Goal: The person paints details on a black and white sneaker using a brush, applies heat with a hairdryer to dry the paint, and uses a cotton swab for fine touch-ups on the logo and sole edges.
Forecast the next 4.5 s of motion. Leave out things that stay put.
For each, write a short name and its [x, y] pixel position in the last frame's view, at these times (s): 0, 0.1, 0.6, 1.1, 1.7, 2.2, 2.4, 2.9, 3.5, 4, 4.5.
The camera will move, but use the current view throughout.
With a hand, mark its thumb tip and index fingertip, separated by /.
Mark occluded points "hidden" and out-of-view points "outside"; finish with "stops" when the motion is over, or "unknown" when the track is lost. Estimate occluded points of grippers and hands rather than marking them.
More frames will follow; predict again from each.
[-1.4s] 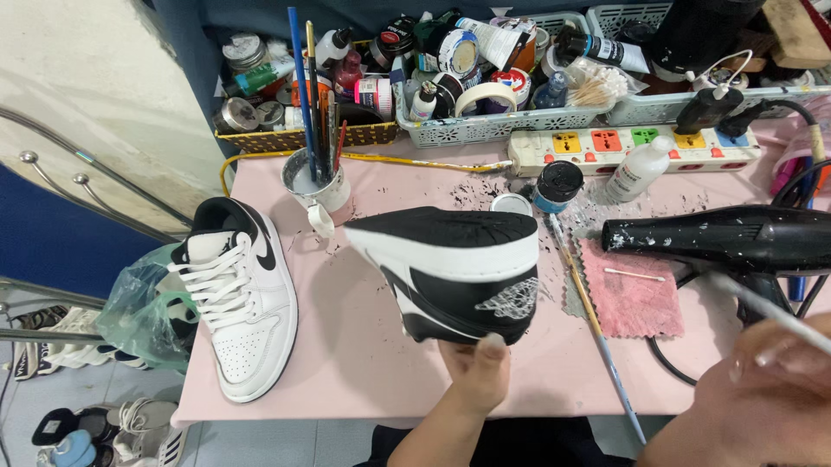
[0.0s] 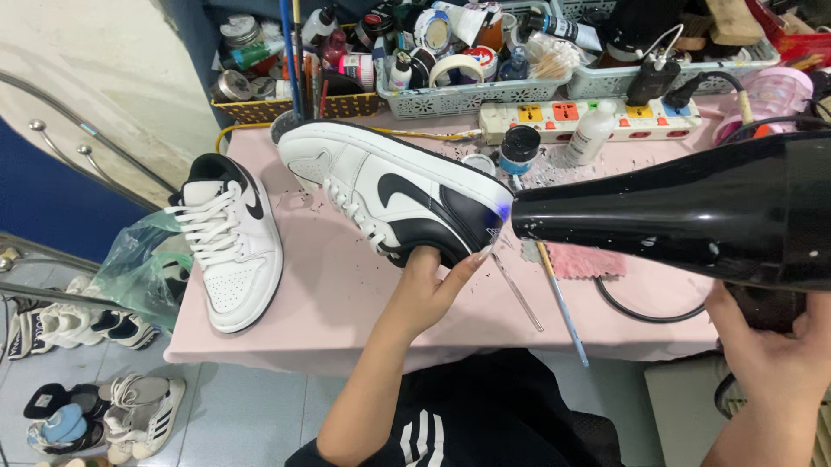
black and white sneaker: [396, 192] [389, 191] [377, 194] [378, 201] [336, 194] [340, 212] [368, 212] [371, 211] [392, 213] [409, 201] [412, 191]
black hairdryer: [721, 218] [711, 210] [698, 229] [689, 240] [677, 243] [679, 254] [680, 254] [675, 241] [698, 164] [687, 198] [667, 189]
left hand: [476, 260]/[468, 247] [475, 261]/[465, 247] [450, 254]/[447, 246] [436, 258]/[436, 243] [448, 276]/[448, 263] [441, 281]/[435, 259] [426, 276]/[431, 251] [422, 275]/[424, 247] [373, 249]/[374, 204] [372, 206]/[396, 177] [335, 132]/[384, 129]
right hand: [711, 287]/[749, 268] [710, 285]/[740, 277] [695, 280]/[711, 271] [705, 281]/[717, 276] [727, 299]/[734, 299] [733, 300]/[735, 301] [731, 299]/[731, 301] [733, 296]/[729, 300] [702, 237]/[711, 238] [677, 252]/[703, 248] [546, 230]/[551, 182]

